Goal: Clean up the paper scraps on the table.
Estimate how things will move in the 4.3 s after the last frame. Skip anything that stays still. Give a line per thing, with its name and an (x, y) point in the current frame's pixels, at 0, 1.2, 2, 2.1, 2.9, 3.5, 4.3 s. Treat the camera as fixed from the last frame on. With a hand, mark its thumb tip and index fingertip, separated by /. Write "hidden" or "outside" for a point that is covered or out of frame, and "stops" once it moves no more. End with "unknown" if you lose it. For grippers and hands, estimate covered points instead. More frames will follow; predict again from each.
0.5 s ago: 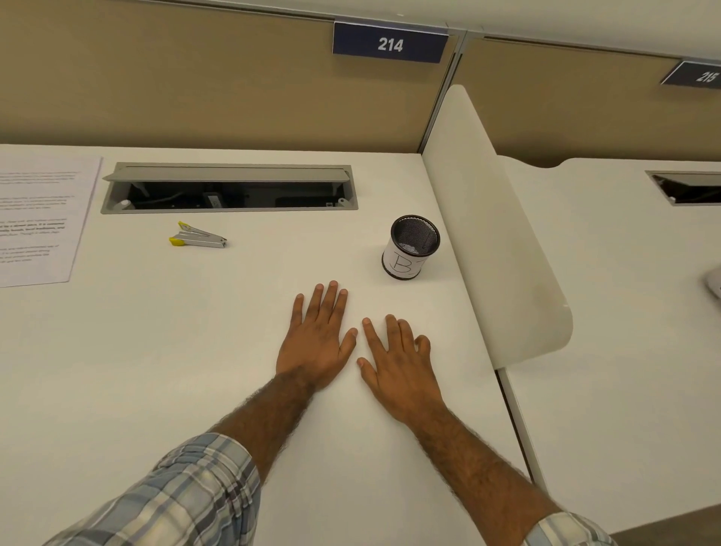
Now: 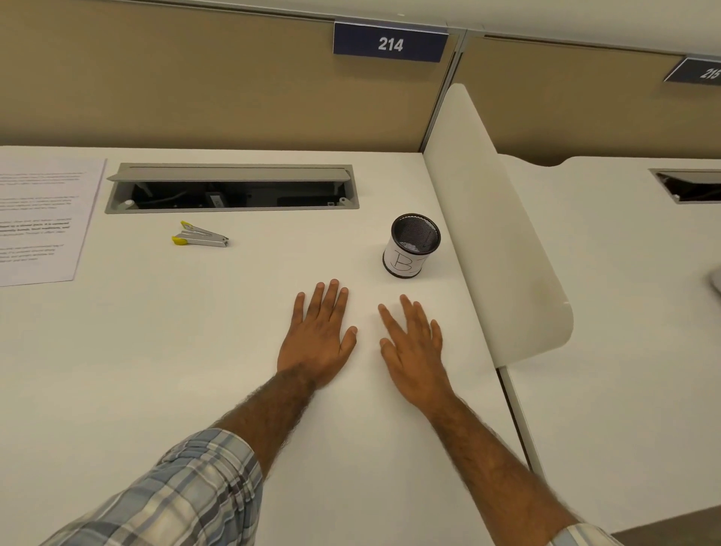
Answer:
right hand: (388, 341)/(385, 307) (407, 318)/(394, 305) (433, 227)/(421, 226) (433, 228)/(421, 227) (404, 291)/(395, 276) (363, 352)/(369, 316) (418, 308)/(412, 299)

